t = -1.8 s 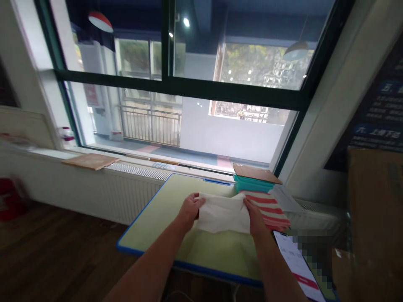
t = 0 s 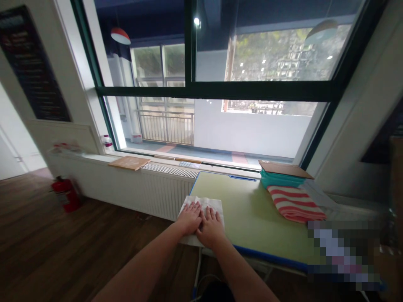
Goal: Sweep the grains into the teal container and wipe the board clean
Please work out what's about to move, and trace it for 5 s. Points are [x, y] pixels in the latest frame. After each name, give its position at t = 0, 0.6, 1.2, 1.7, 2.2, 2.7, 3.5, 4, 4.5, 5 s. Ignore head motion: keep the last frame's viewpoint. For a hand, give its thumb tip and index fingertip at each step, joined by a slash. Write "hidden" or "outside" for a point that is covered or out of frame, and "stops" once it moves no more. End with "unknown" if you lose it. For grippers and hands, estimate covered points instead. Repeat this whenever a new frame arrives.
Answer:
white paper tissue: [203, 215] [205, 207] [209, 178] [210, 178] [208, 194] [211, 216] [211, 191] [211, 176] [213, 185] [224, 226]
left hand: [200, 218]/[202, 208] [206, 209]/[204, 199] [210, 179]/[210, 175] [210, 177]/[208, 173] [208, 195]/[206, 188] [210, 229]/[207, 214] unknown
right hand: [194, 227]/[201, 209] [203, 212]/[206, 202] [207, 179]/[210, 174] [208, 177]/[210, 173] [205, 197]/[208, 189] [205, 234]/[210, 219] [209, 190]/[212, 188] [208, 177]/[210, 174] [209, 188]/[212, 182] [221, 231]/[225, 217]

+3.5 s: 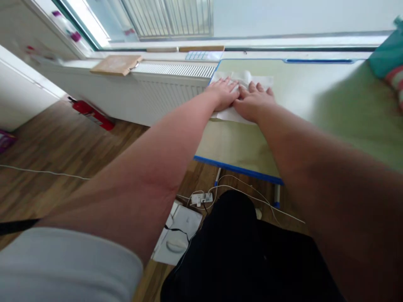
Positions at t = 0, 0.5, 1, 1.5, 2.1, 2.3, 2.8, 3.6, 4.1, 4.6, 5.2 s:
white paper tissue: [242, 94] [241, 70] [245, 82] [262, 147] [285, 121] [291, 104] [296, 67] [307, 113] [318, 160] [326, 110] [322, 80]
right hand: [237, 90]/[243, 88] [236, 68]/[241, 65] [239, 87]/[245, 77] [256, 156]/[265, 135] [285, 127]/[290, 111] [289, 109]/[294, 96] [295, 68]/[301, 60] [303, 122]/[308, 109] [317, 177]/[321, 150] [328, 115]/[326, 102] [322, 78]/[324, 70]

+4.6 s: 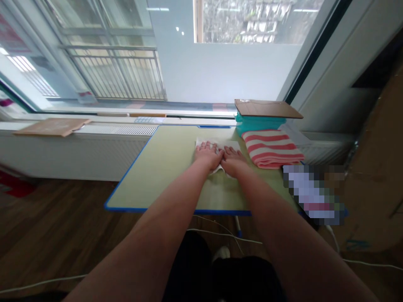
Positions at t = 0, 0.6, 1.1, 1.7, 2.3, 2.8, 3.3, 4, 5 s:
white paper tissue: [220, 154] [219, 136] [219, 138] [219, 178] [165, 163] [169, 134] [171, 135] [191, 162] [198, 165]
right hand: [220, 158]/[220, 149] [217, 136]/[219, 131] [218, 140]/[219, 134] [218, 188]/[220, 172] [160, 170]/[168, 156] [166, 136]/[171, 129] [167, 137]/[172, 131] unknown

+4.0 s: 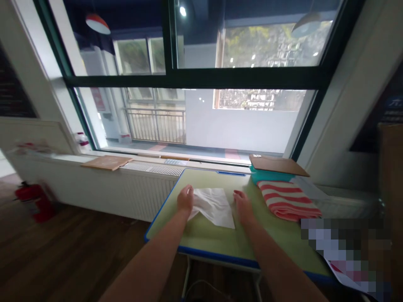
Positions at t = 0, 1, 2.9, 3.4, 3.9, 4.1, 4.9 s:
white paper tissue: [213, 206] [219, 209] [219, 198] [217, 196] [218, 199] [221, 195] [219, 200]
left hand: [194, 189]/[195, 187] [205, 193]/[205, 193] [202, 188]/[202, 177] [201, 186]/[196, 174] [203, 185]/[200, 178] [204, 186]/[200, 177] [202, 188]/[198, 180]

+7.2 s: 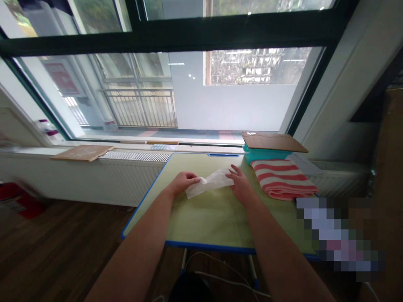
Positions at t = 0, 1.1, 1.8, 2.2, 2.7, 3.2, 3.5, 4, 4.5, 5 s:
white paper tissue: [211, 182] [207, 177] [209, 198] [207, 188] [205, 193] [209, 189] [208, 186] [210, 187] [207, 183] [209, 183]
left hand: [202, 180]/[200, 181] [195, 179]/[193, 168] [194, 185]/[201, 174] [198, 168]/[202, 174] [209, 178]/[211, 180] [211, 181]/[213, 181] [211, 184]/[212, 179] [208, 177]/[209, 172] [205, 175]/[208, 172] [205, 172]/[210, 173]
right hand: [227, 174]/[231, 166] [226, 177]/[230, 166] [212, 191]/[207, 190] [210, 188]/[208, 183] [213, 181]/[212, 180] [213, 182]/[212, 180] [215, 182]/[213, 176] [219, 183]/[214, 176] [214, 183]/[211, 180] [211, 183]/[210, 180]

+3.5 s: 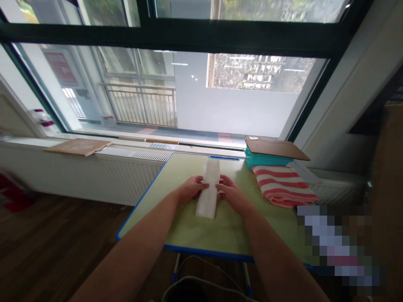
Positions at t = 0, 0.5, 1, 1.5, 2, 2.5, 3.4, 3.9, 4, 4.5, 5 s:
white paper tissue: [209, 189] [211, 189] [209, 186] [211, 186] [207, 182] [210, 180] [203, 174] [203, 176] [204, 175] [228, 168] [276, 182]
red and white striped towel: [283, 185] [283, 185] [283, 185] [283, 185] [283, 185] [283, 185] [283, 185] [265, 184] [239, 177] [214, 181] [214, 180]
left hand: [212, 186]/[212, 182] [209, 180]/[210, 174] [207, 177]/[209, 174] [207, 174]/[211, 176] [210, 182]/[209, 179] [207, 180]/[203, 181] [203, 178]/[201, 178] [204, 178]/[201, 177] [205, 177]/[203, 176] [199, 170]/[197, 166] [216, 206]/[213, 178]
right hand: [216, 185]/[214, 178] [221, 186]/[216, 178] [215, 186]/[211, 183] [213, 186]/[211, 182] [213, 183]/[211, 184] [214, 183]/[213, 185] [246, 187]/[258, 178] [242, 187]/[253, 178] [224, 187]/[230, 175] [233, 175]/[231, 178] [246, 179]/[241, 177]

